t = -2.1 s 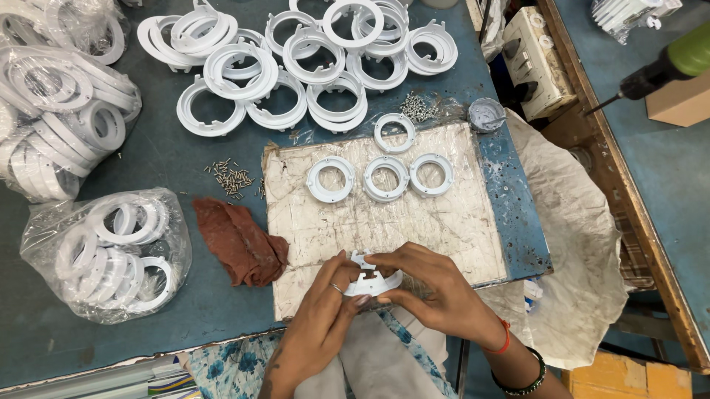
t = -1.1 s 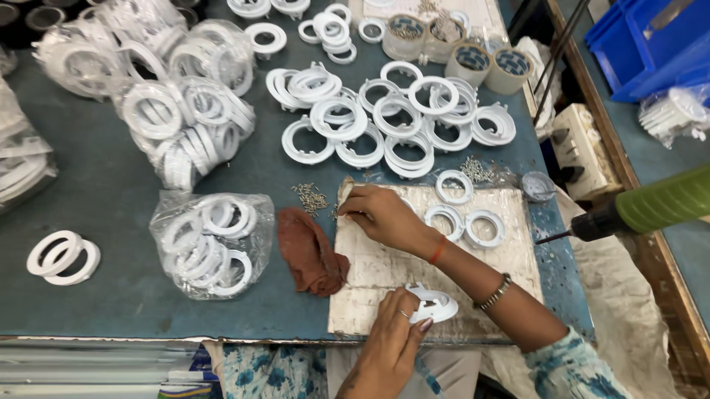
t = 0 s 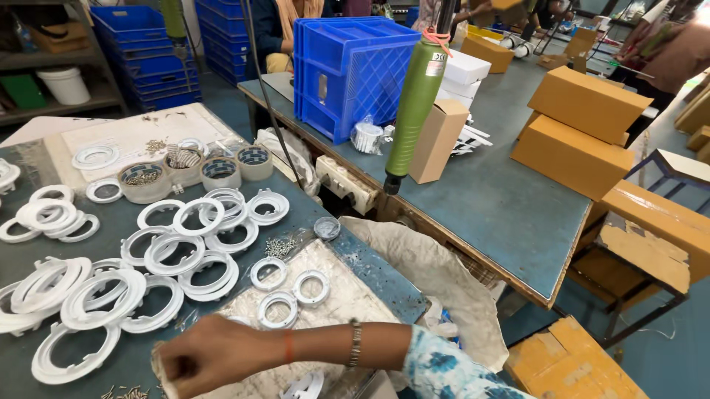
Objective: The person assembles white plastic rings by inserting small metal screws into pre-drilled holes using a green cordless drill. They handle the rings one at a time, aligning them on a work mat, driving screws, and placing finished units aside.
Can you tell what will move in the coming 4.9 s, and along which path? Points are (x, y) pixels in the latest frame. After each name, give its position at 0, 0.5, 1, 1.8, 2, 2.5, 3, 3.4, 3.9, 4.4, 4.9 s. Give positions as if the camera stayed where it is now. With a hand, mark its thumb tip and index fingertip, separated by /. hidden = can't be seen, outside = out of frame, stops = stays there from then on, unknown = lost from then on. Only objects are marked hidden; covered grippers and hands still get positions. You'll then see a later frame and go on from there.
white plastic ring assembly: (304, 387) (292, 398) outside outside outside outside (294, 397) outside (295, 396) (295, 396) (300, 384)
green electric screwdriver: (417, 102) (417, 102) (371, 132) (413, 130) (412, 136) (388, 144) (400, 148) (404, 145) (394, 151) (400, 148) (402, 136)
small metal screw: hidden hidden (331, 253) (376, 236) (372, 247) (353, 274) (349, 279) (354, 275) (347, 281) (354, 272) (364, 251)
left hand: (300, 375)/(293, 372) (288, 391)/(282, 392) outside outside outside outside outside outside outside outside (295, 397)/(292, 396)
right hand: (177, 393)/(183, 383) (347, 316)/(342, 309) (334, 269)/(331, 251) (377, 241)/(377, 229) (374, 254)/(372, 243) (357, 278)/(352, 271) (355, 280)/(350, 272) (359, 276)/(356, 263) (351, 282)/(347, 272) (356, 278)/(356, 266) (377, 252)/(370, 242)

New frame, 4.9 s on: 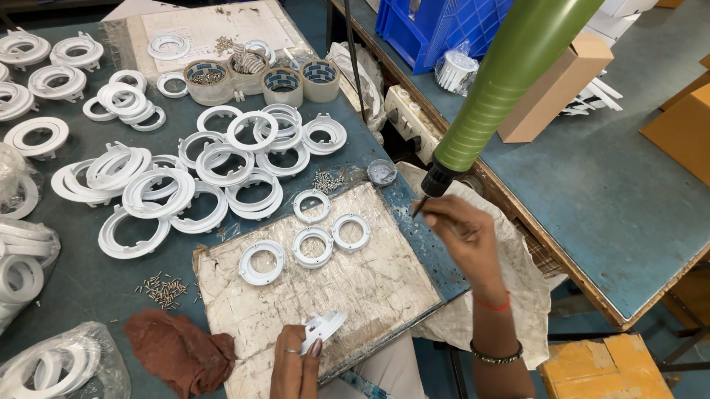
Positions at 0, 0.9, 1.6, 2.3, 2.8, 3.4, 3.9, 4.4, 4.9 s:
white plastic ring assembly: (322, 329) (338, 309) (337, 326) (345, 322) (347, 319) (345, 319) (344, 317) (341, 315) (326, 314)
green electric screwdriver: (501, 75) (517, 112) (492, 162) (489, 213) (469, 233) (446, 240) (417, 257) (397, 263) (431, 201)
small metal screw: (415, 214) (382, 261) (390, 288) (345, 319) (335, 320) (329, 320) (322, 321) hidden hidden
left hand: (315, 340)/(312, 338) (332, 327)/(327, 321) (330, 333)/(323, 327) (342, 337)/(338, 332) (344, 335)/(340, 328) (342, 336)/(337, 329) (339, 337)/(334, 329) (337, 332)/(332, 327) (294, 322)/(316, 315)
right hand: (430, 219)/(425, 206) (557, 129)/(490, 88) (558, 171)/(435, 154) (576, 220)/(450, 210) (578, 226)/(451, 220) (564, 240)/(441, 229) (541, 260)/(431, 241) (523, 257)/(414, 238) (534, 191)/(466, 157)

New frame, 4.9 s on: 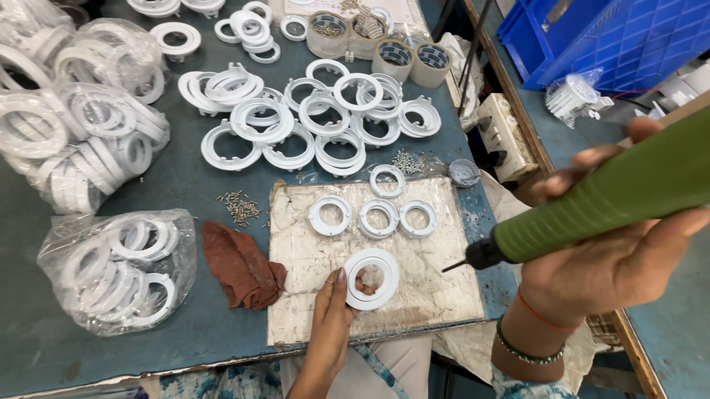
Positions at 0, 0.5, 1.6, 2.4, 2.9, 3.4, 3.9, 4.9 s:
white plastic ring assembly: (369, 278) (365, 281) (368, 281) (368, 276) (380, 279) (376, 283) (374, 278) (391, 282)
green electric screwdriver: (610, 194) (533, 151) stops
left hand: (340, 273)/(358, 275) (334, 273)/(353, 273) (355, 283)/(365, 269) (350, 279)/(356, 260) (374, 288)/(357, 246) (360, 278)/(358, 257) (356, 276)/(351, 254) (390, 288)/(385, 281)
right hand: (680, 229)/(607, 173) (390, 266)/(388, 247) (387, 272)/(385, 260) (393, 274)/(387, 259) (396, 269)/(386, 254) (392, 283)/(393, 253) (391, 285)/(392, 254) (699, 161)/outside

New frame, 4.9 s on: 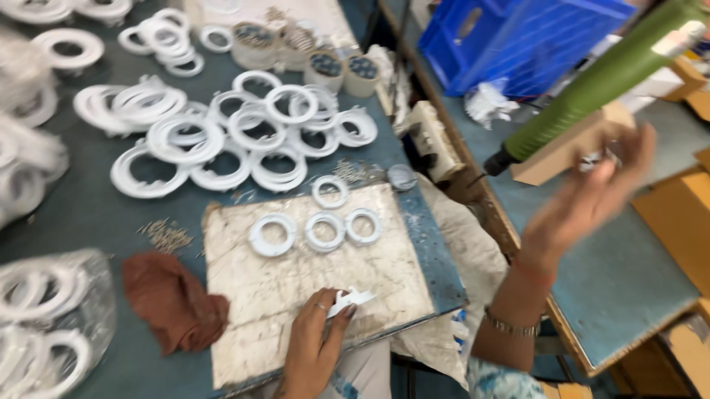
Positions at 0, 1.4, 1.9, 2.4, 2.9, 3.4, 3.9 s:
white plastic ring assembly: (349, 300) (366, 307) stops
green electric screwdriver: (588, 89) (533, 255) (524, 257) (521, 244) (525, 254) (530, 247) (526, 246)
left hand: (349, 307)/(343, 300) (373, 315)/(367, 301) stops
right hand: (602, 169)/(623, 134) (626, 280)/(500, 248) (622, 286)/(493, 249) (617, 266)/(496, 238) (616, 282)/(496, 247) (620, 280)/(490, 245) (613, 279)/(489, 246)

